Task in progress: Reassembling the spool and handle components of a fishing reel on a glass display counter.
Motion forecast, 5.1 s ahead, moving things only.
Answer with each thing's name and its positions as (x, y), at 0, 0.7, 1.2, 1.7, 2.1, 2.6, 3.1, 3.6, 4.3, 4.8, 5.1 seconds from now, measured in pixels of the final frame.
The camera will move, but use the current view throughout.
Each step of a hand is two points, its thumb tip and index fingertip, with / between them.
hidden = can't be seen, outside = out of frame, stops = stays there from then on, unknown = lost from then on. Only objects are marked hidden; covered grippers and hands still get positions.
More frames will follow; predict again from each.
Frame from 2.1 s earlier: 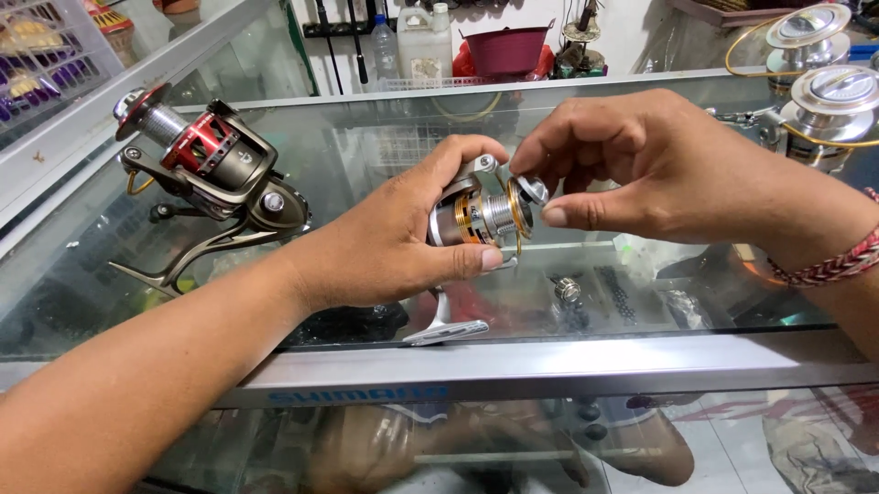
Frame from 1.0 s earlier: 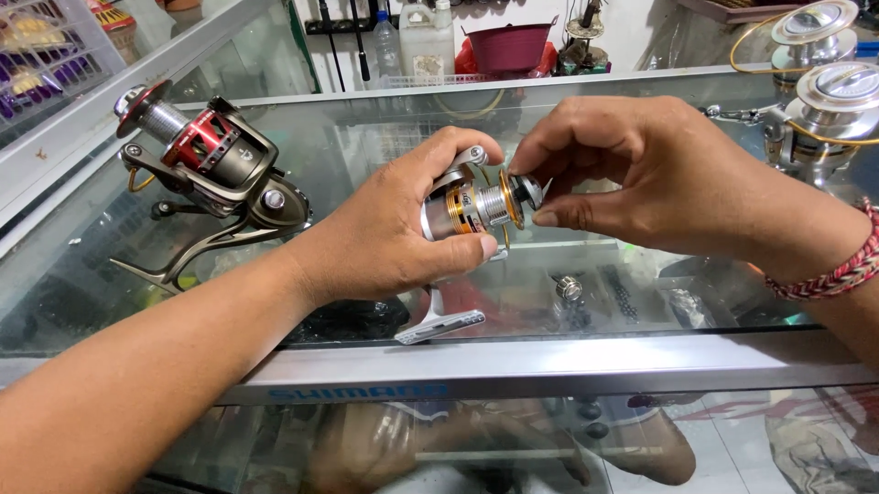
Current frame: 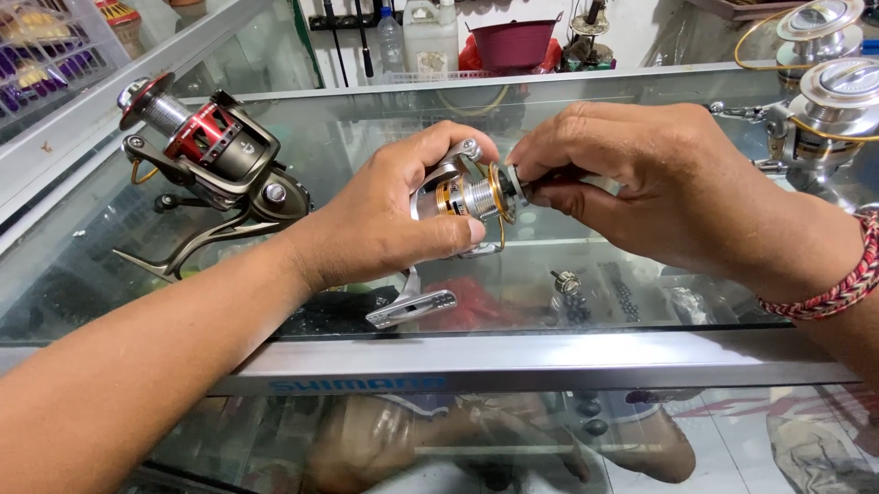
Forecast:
small silver and gold spinning reel: (453, 200) (456, 208) (460, 214) (450, 195) (458, 195) (460, 255) (469, 362) (593, 491) (608, 389) (520, 131) (520, 157)
round silver drag knob: (515, 184) (522, 191) (518, 207) (510, 181) (527, 182) (546, 248) (534, 334) outside (683, 411) (563, 111) (577, 147)
left hand: (476, 230)/(496, 166) (480, 241)/(493, 171) (486, 251)/(502, 176) (479, 227)/(491, 155) (488, 232)/(507, 147) (486, 314)/(543, 204) (539, 399)/(455, 262) outside/(593, 385) outside/(583, 280) (555, 226)/(563, 101) (567, 205)/(533, 142)
right hand: (532, 194)/(519, 175) (530, 197)/(526, 193) (527, 208)/(531, 202) (530, 194)/(513, 172) (532, 156)/(567, 224) (590, 229)/(573, 213) outside outside outside (758, 69)/(724, 70) (609, 123)/(606, 103)

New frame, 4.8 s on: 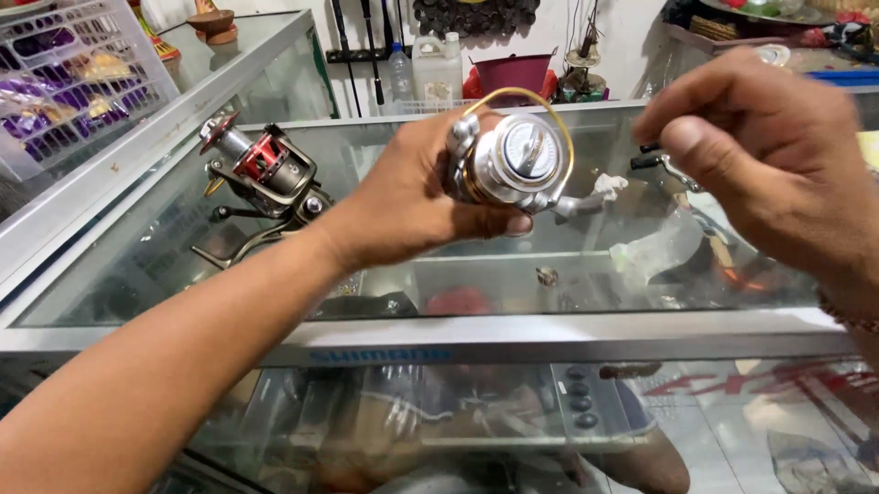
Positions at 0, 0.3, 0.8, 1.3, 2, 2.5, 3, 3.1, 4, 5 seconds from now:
small silver and gold spinning reel: (501, 165) (505, 181) (507, 192) (504, 196) (499, 195) (496, 191) (500, 195) (501, 195) (492, 186) (484, 133)
round silver drag knob: (530, 151) (544, 175) (542, 188) (536, 182) (531, 179) (529, 182) (532, 185) (532, 186) (524, 181) (487, 86)
silver crank handle with black grip: (403, 200) (403, 200) (403, 200) (403, 200) (403, 200) (403, 200) (403, 200) (403, 200) (403, 200) (419, 182)
left hand: (526, 230)/(532, 143) (540, 216)/(515, 170) (532, 215)/(515, 176) (525, 218)/(515, 180) (526, 214)/(508, 182) (521, 216)/(508, 181) (521, 217)/(509, 179) (523, 217)/(509, 179) (525, 211)/(503, 176) (450, 210)/(469, 182)
right hand: (664, 122)/(648, 121) (566, 158)/(563, 144) (584, 179)/(557, 158) (565, 196)/(539, 173) (545, 192)/(547, 163) (561, 172)/(529, 176) (542, 198)/(543, 165) (546, 198)/(541, 167) (549, 207)/(535, 129) (547, 161)/(545, 198)

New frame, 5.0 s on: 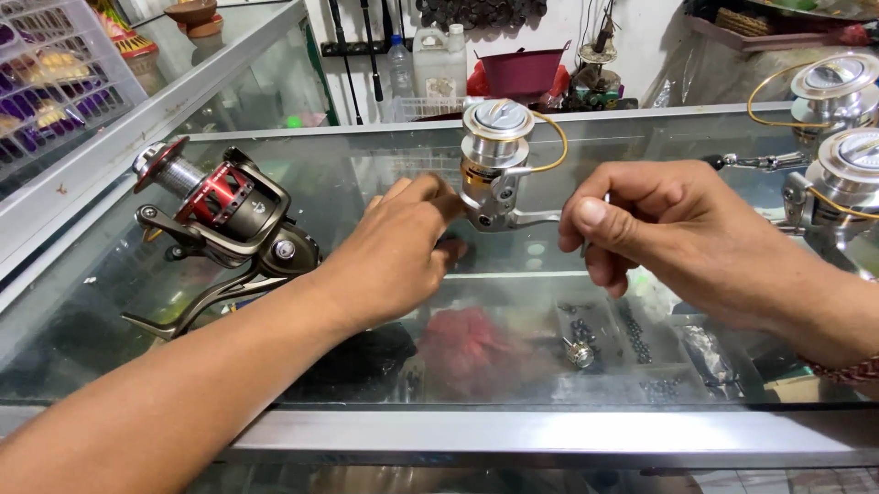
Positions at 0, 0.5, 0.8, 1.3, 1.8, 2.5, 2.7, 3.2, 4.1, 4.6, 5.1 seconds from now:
small silver and gold spinning reel: (494, 172) (500, 179) (498, 179) (523, 168) (518, 169) (514, 172) (507, 176) (513, 179) (481, 201) stops
round silver drag knob: (499, 115) (503, 129) (501, 133) (537, 116) (528, 118) (521, 121) (510, 131) (514, 134) (484, 167) stops
silver crank handle with black grip: (414, 212) (422, 201) (430, 224) (438, 276) (445, 278) (448, 286) (446, 281) (444, 293) (434, 303) stops
small silver handle screw cap: (580, 354) (580, 354) (580, 354) (580, 354) (580, 354) (580, 354) (580, 354) (580, 354) (580, 354) (580, 354) (568, 240)
left hand: (452, 251)/(474, 217) (409, 224)/(407, 213) (437, 232)/(438, 220) (460, 225)/(463, 219) (464, 227)/(469, 219) (472, 236)/(473, 236) (470, 235)/(472, 238) (474, 239)/(477, 233) (509, 240)/(478, 137) (492, 242)/(490, 161) (477, 258)/(496, 161)
right hand: (573, 212)/(568, 252) (556, 220)/(557, 254) (551, 236)/(556, 259) (563, 204)/(567, 227) (561, 216)/(564, 237) (554, 233)/(556, 250) (549, 250)/(556, 264) (552, 254)/(561, 270) (525, 300)/(512, 302) (572, 410)/(565, 348) (562, 258)/(567, 251)

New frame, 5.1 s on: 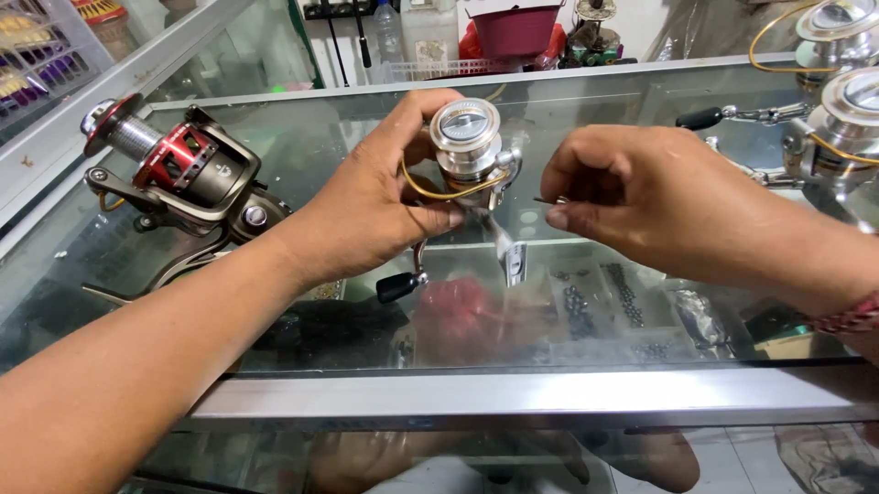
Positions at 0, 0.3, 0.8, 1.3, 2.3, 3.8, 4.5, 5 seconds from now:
small silver and gold spinning reel: (470, 162) (483, 184) (488, 189) stops
round silver drag knob: (464, 123) (472, 140) (478, 150) (487, 155) stops
silver crank handle with black grip: (418, 263) (421, 280) (418, 284) (420, 286) (421, 289) (418, 288) stops
small silver handle screw cap: (558, 202) (538, 214) (547, 211) (545, 219) (541, 225) (535, 229) (534, 230) (531, 223)
left hand: (461, 221)/(478, 115) (482, 249)/(499, 135) (480, 249)/(503, 137) (489, 252)/(510, 146) (492, 254)/(515, 145) (485, 249)/(512, 146) stops
right hand: (551, 221)/(556, 213) (524, 228)/(533, 212) (539, 234)/(538, 208) (538, 239)/(540, 216) (536, 246)/(534, 219) (533, 233)/(562, 253) (547, 254)/(540, 213) (530, 224)/(528, 224)

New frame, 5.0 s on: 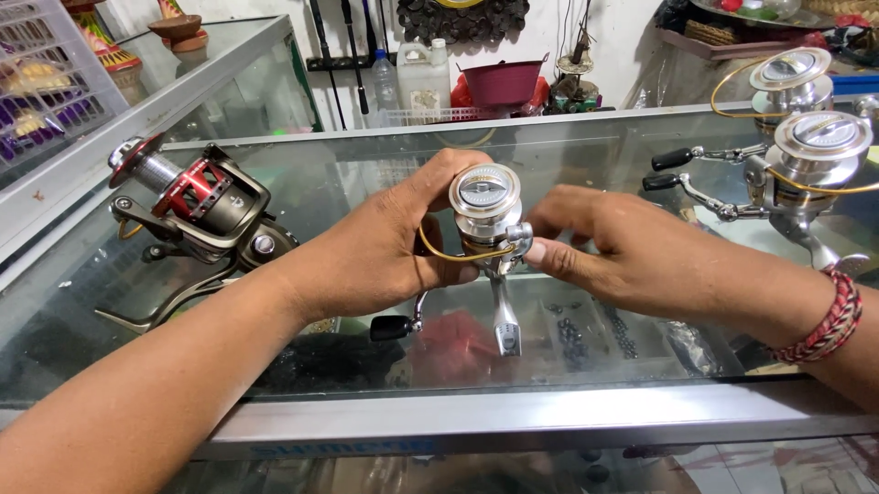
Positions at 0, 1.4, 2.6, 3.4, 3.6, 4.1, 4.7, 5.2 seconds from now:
right hand: (524, 253)/(522, 254) (544, 271)/(508, 157) (546, 274)/(503, 148) (565, 284)/(501, 146) (571, 276)/(508, 132) (582, 255)/(529, 98) (574, 275)/(520, 143) (571, 277)/(522, 132)

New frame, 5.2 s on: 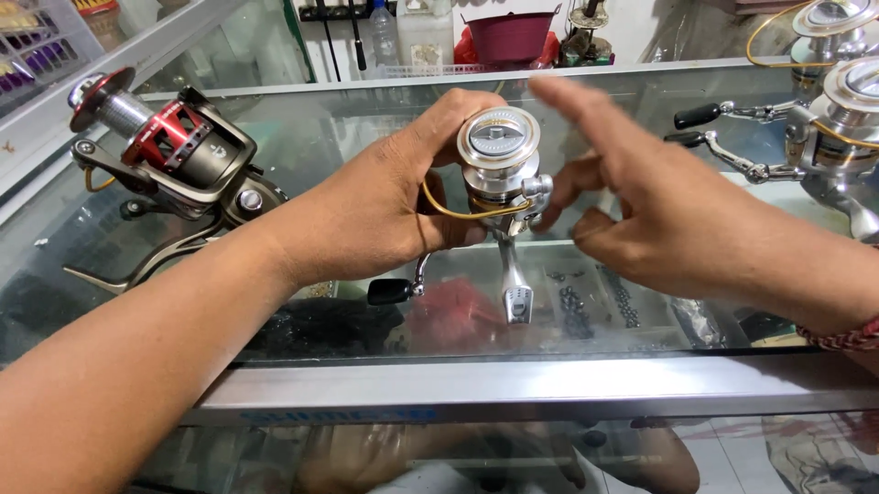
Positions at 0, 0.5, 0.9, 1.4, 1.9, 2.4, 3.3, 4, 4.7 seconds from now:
right hand: (585, 240)/(538, 76) (583, 237)/(535, 74) (581, 235)/(525, 93) (577, 246)/(519, 100) (577, 252)/(517, 102) (540, 234)/(511, 99) (540, 234)/(512, 94) (536, 222)/(520, 94) (525, 229)/(537, 224)

